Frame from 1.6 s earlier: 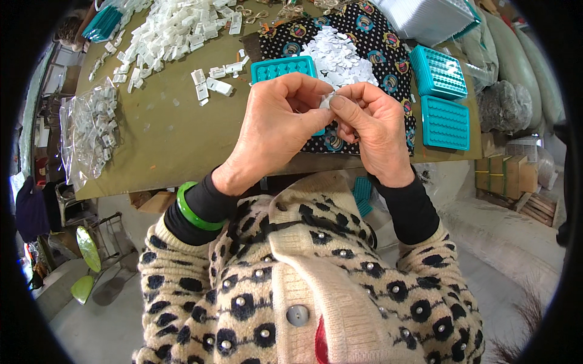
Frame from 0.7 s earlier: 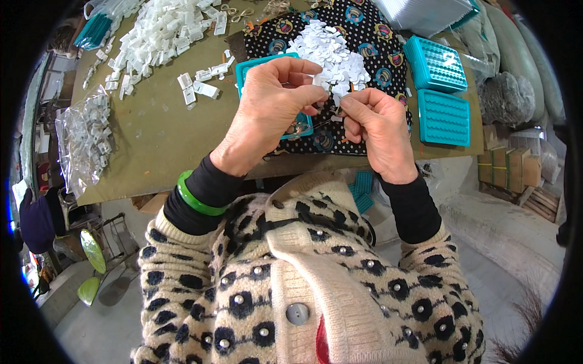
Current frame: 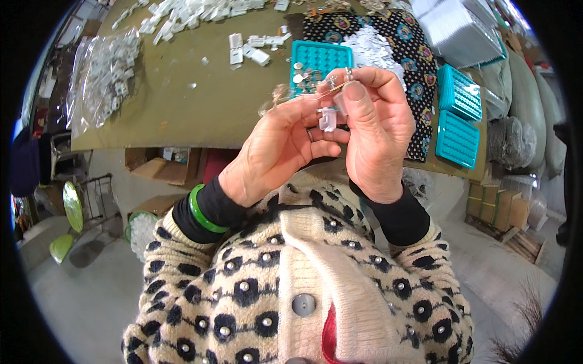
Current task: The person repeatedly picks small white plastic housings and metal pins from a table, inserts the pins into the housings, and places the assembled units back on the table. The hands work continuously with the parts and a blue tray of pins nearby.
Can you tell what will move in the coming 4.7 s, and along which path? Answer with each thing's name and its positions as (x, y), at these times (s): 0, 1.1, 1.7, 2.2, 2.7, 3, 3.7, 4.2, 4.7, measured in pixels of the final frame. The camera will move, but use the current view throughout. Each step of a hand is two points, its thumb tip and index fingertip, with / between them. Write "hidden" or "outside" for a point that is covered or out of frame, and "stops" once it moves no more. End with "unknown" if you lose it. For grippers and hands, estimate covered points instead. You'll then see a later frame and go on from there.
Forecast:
white hinged plastic housing: (236, 49) (236, 49) (269, 70) (276, 94) (268, 81) (262, 84) (245, 87) (243, 92) (250, 93)
small circuit board with coiled wire: (343, 80) (273, 110) (285, 57) (288, 72) (283, 87) (267, 94) (253, 104) (259, 105) (264, 106)
left hand: (311, 97)/(335, 98) (213, 58)/(219, 42) (248, 71)/(249, 62) (265, 100)/(276, 88) (257, 104)/(261, 77) (259, 110)/(250, 84) (244, 109)/(238, 93) (244, 104)/(236, 96) (253, 105)/(245, 96)
right hand: (355, 83)/(353, 73) (278, 119)/(277, 110) (291, 63)/(285, 54) (294, 80)/(290, 72) (290, 93)/(293, 88) (275, 101)/(277, 95) (264, 113)/(261, 106) (271, 110)/(270, 103) (276, 107)/(276, 108)

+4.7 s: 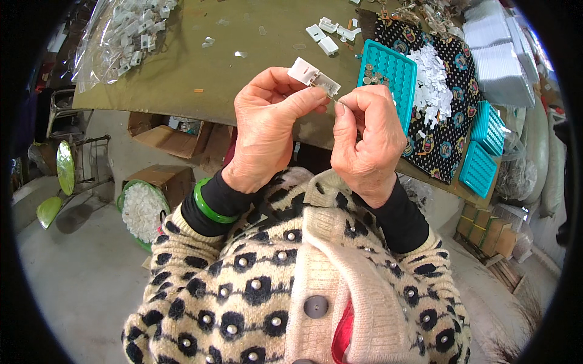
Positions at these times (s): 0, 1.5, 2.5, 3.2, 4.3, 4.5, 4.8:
white hinged plastic housing: (313, 78) (300, 77) (351, 123) (364, 133) (381, 115) stops
small circuit board with coiled wire: (331, 97) (314, 94) hidden hidden (371, 122) stops
left hand: (318, 92)/(310, 80) (298, 88)/(308, 74) (349, 133)/(355, 122) (363, 136)/(371, 122) (373, 130)/(373, 110) stops
right hand: (342, 102)/(345, 104) (324, 96)/(332, 101) (418, 112)/(422, 108) (410, 121)/(410, 114) (392, 128)/(394, 116) (393, 129)/(394, 116) (397, 132)/(392, 120)

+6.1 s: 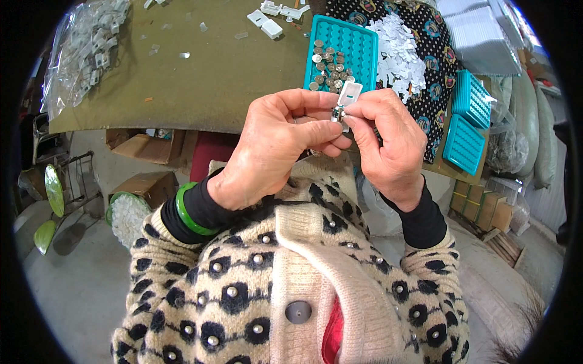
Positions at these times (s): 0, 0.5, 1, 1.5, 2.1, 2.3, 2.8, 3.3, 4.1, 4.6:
white hinged plastic housing: (346, 103) (331, 110) (334, 90) (313, 76) (314, 83) (314, 80) (318, 83) (303, 85) (287, 87) (304, 93)
small circuit board with coiled wire: (336, 113) (326, 113) (327, 99) (303, 86) (307, 96) (303, 90) (310, 84) hidden hidden hidden
silver button cell batteries: hidden hidden (332, 109) (309, 98) (311, 98) (312, 97) (314, 97) hidden hidden hidden
silver button cell battery: hidden (386, 109) (381, 116) (316, 85) (317, 86) (317, 86) (317, 86) hidden hidden hidden
left hand: (337, 120)/(335, 103) (329, 120)/(328, 112) (315, 104)/(330, 84) (292, 91)/(305, 75) (297, 100)/(301, 83) (300, 95)/(300, 83) (298, 86)/(306, 77) (281, 81)/(291, 73) (274, 85)/(280, 73) (288, 88)/(303, 71)
right hand: (351, 116)/(353, 109) (393, 118)/(395, 109) (386, 118)/(389, 112) (323, 87)/(324, 76) (320, 88)/(320, 72) (317, 85)/(317, 55) (332, 74)/(331, 57) (299, 101)/(297, 70) (399, 100)/(399, 89) (391, 118)/(394, 117)

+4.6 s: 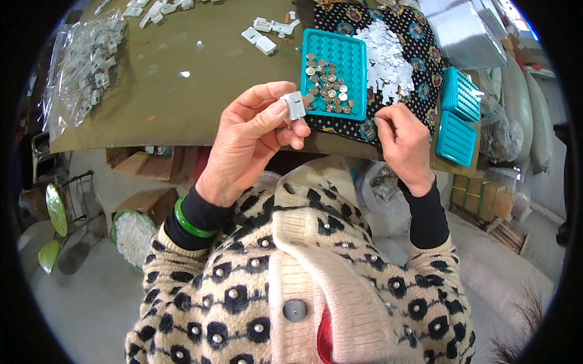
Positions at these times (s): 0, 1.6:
white hinged plastic housing: (293, 106) (280, 111)
left hand: (278, 102)/(291, 85) (263, 105)/(278, 92)
right hand: (379, 121)/(381, 119) (293, 102)/(296, 103)

